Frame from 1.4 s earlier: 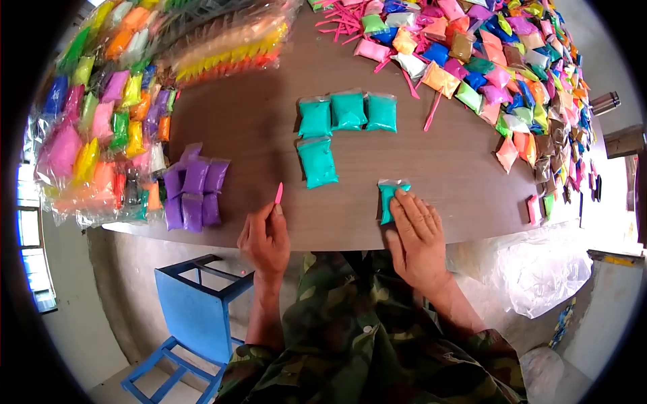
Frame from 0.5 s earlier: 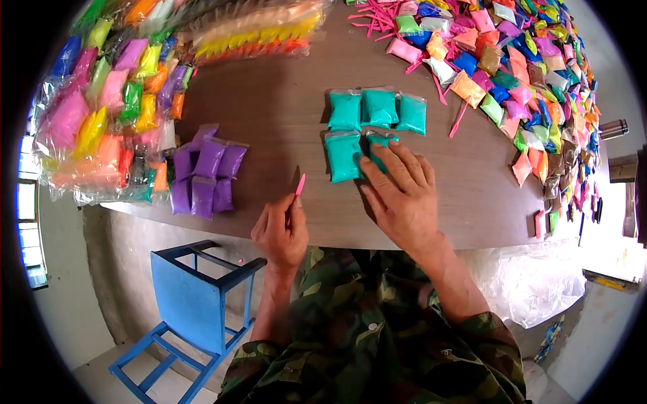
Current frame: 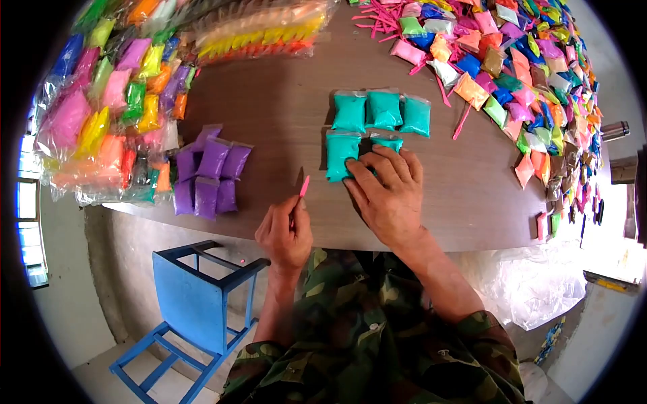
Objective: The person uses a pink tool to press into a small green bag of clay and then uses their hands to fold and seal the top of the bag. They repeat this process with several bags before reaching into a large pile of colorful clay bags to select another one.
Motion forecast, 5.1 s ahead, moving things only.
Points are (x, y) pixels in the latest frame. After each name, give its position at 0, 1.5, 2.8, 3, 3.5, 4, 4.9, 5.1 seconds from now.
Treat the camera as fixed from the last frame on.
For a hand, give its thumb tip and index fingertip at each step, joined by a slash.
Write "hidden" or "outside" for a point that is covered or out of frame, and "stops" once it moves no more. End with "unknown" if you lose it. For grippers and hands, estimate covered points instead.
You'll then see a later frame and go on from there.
pink plastic clay tool: (304, 187) (303, 189) (433, 202) (435, 208) (448, 214) (453, 202) (428, 212) (446, 229)
teal clay bag: (508, 83) (520, 92) (457, 219) stops
left hand: (299, 200)/(297, 198) (298, 202)/(297, 200) (427, 210)/(422, 213) (426, 216)/(423, 218) (439, 219)/(435, 221) (447, 210)/(439, 213) (418, 222)/(415, 226) (436, 235)/(430, 239)
right hand: (353, 181)/(353, 163) (532, 100)/(542, 96) (470, 220)/(477, 199) (472, 220)/(478, 203) (470, 215)/(482, 199) (466, 213)/(481, 198) (471, 216)/(476, 201) (468, 226)/(476, 211)

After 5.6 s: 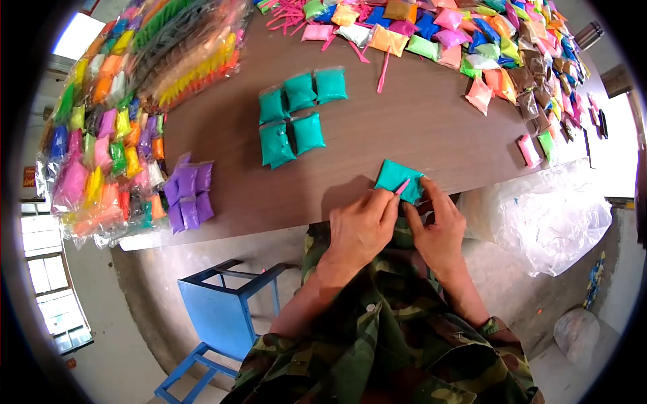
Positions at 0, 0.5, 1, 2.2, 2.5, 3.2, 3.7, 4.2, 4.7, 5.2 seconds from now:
pink plastic clay tool: (401, 188) (397, 191) (388, 184) (381, 161) (375, 150) (379, 164) (364, 167) (362, 166) (380, 182) (374, 182)
teal clay bag: (399, 181) (390, 181) (380, 172) (381, 166) stops
left hand: (391, 197)/(386, 199) (392, 199)/(382, 207) (378, 195)/(374, 198) (373, 169)/(369, 168) (368, 158)/(365, 158) (370, 170)/(367, 170) (358, 176)/(355, 176) (354, 175)/(351, 174) (367, 190)/(366, 190) (363, 190)/(361, 189)
right hand: (407, 204)/(423, 180) (402, 206)/(409, 192) (398, 207)/(402, 191) (393, 194)/(395, 186) (395, 194)/(396, 185) (395, 192)/(395, 185) (395, 192)/(396, 185) (394, 190)/(396, 184) (395, 190)/(396, 184) (405, 173)/(402, 163)

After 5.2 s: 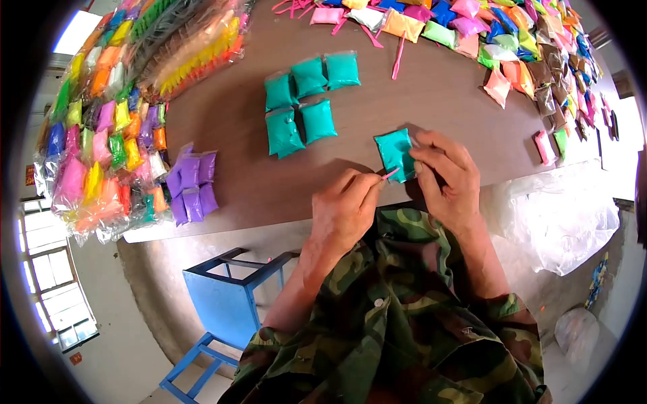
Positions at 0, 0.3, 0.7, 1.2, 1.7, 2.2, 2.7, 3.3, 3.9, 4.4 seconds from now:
pink plastic clay tool: (389, 175) (394, 189) (399, 191) (388, 187) (360, 172) (422, 180) (442, 160) (457, 167) (458, 182) (442, 183)
teal clay bag: (395, 155) (391, 157) (391, 156) (390, 164) (393, 176) (453, 171) (447, 185) (452, 184) (449, 177) (447, 174)
left hand: (377, 183)/(375, 182) (380, 199)/(382, 194) (383, 201)/(387, 198) (376, 200)/(378, 196) (354, 181)/(349, 180) (412, 190)/(406, 185) (431, 165)/(429, 164) (446, 173)/(445, 172) (445, 183)/(444, 182) (432, 190)/(429, 190)
right hand: (422, 166)/(419, 155) (413, 159)/(404, 148) (413, 159)/(407, 148) (411, 162)/(410, 149) (403, 207)/(411, 189) (456, 188)/(462, 186) (454, 198)/(460, 197) (455, 195)/(465, 192) (456, 194)/(468, 181) (457, 189)/(466, 174)

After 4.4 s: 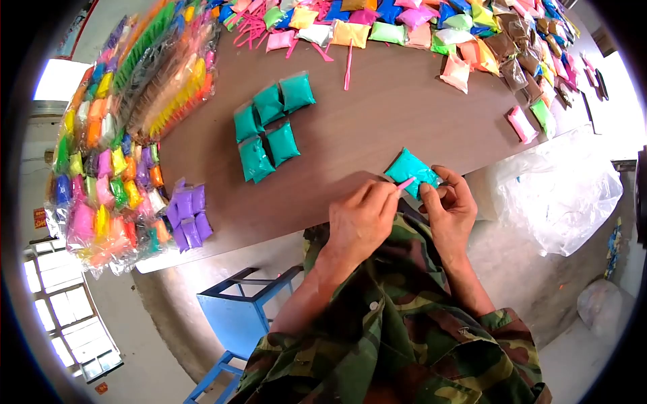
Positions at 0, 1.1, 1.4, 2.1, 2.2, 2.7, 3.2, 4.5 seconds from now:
pink plastic clay tool: (404, 184) (398, 155) (402, 150) (417, 180) (405, 172) (390, 175) (389, 176) (433, 182)
left hand: (395, 193)/(391, 193) (385, 164)/(384, 164) (393, 154)/(387, 156) (405, 191)/(400, 193) (394, 183)/(389, 187) (386, 190)/(379, 197) (385, 191)/(381, 191) (414, 193)/(412, 188)

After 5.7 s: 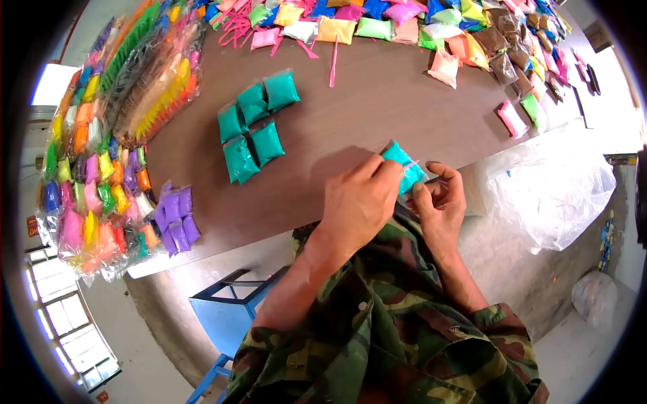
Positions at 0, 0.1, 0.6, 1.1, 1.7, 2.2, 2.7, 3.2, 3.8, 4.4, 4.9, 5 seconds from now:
pink plastic clay tool: (409, 166) (395, 157) (330, 160) (273, 181) (241, 190) (242, 189) (246, 189) (244, 187) (246, 187) (249, 188) (255, 190) (255, 191)
teal clay bag: (403, 168) (404, 170) (395, 168) (389, 176) (271, 144) (264, 146) stops
left hand: (396, 173)/(391, 173) (383, 164)/(379, 164) (324, 169)/(318, 168) (272, 192)/(267, 192) (243, 201)/(238, 202) (244, 200)/(239, 202) (248, 200)/(241, 200) (244, 199)/(241, 199) (245, 200)/(242, 199) (248, 199)/(246, 200) stops
right hand: (417, 186)/(428, 167) (417, 186)/(425, 169) (411, 194)/(416, 168) (409, 190)/(396, 174) (259, 137)/(259, 122) (250, 138)/(254, 117) (266, 167)/(259, 146) (272, 107)/(270, 85) (282, 107)/(271, 91) outside outside outside

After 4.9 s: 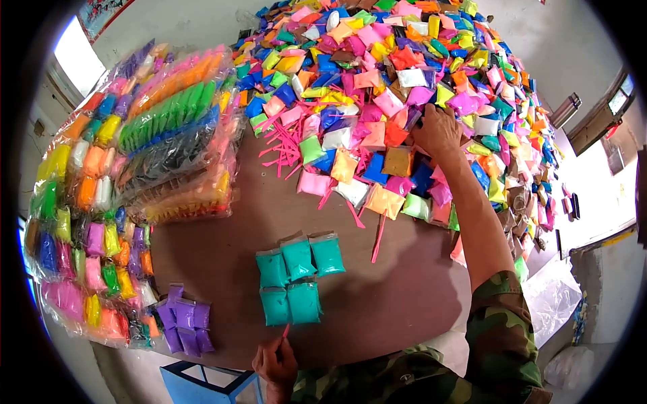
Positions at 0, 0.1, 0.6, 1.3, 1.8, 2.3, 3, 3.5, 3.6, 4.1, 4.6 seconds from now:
pink plastic clay tool: (286, 330) (286, 331) (287, 332) (287, 333) (285, 334) (291, 333) (283, 347) stops
teal clay bag: hidden hidden (459, 110) (471, 173) (414, 285) (405, 306) (385, 314) (380, 316) (378, 318) (377, 318) (377, 323)
left hand: (283, 340)/(281, 340) (282, 340)/(281, 340) (282, 341)/(282, 341) (283, 342)/(282, 342) (283, 342)/(281, 341) (288, 343)/(285, 341) (383, 330)/(379, 317) (382, 332)/(375, 325) (379, 332)/(373, 324) (370, 326)/(370, 315) (375, 328)/(374, 324)
right hand: (419, 126)/(427, 117) (420, 127)/(426, 118) (465, 112)/(470, 96) (481, 169)/(469, 159) (409, 287)/(409, 274) (409, 304)/(400, 294) (389, 314)/(389, 310) (385, 314)/(383, 311) (381, 318)/(381, 313) (381, 320)/(381, 315) (383, 321)/(385, 319)

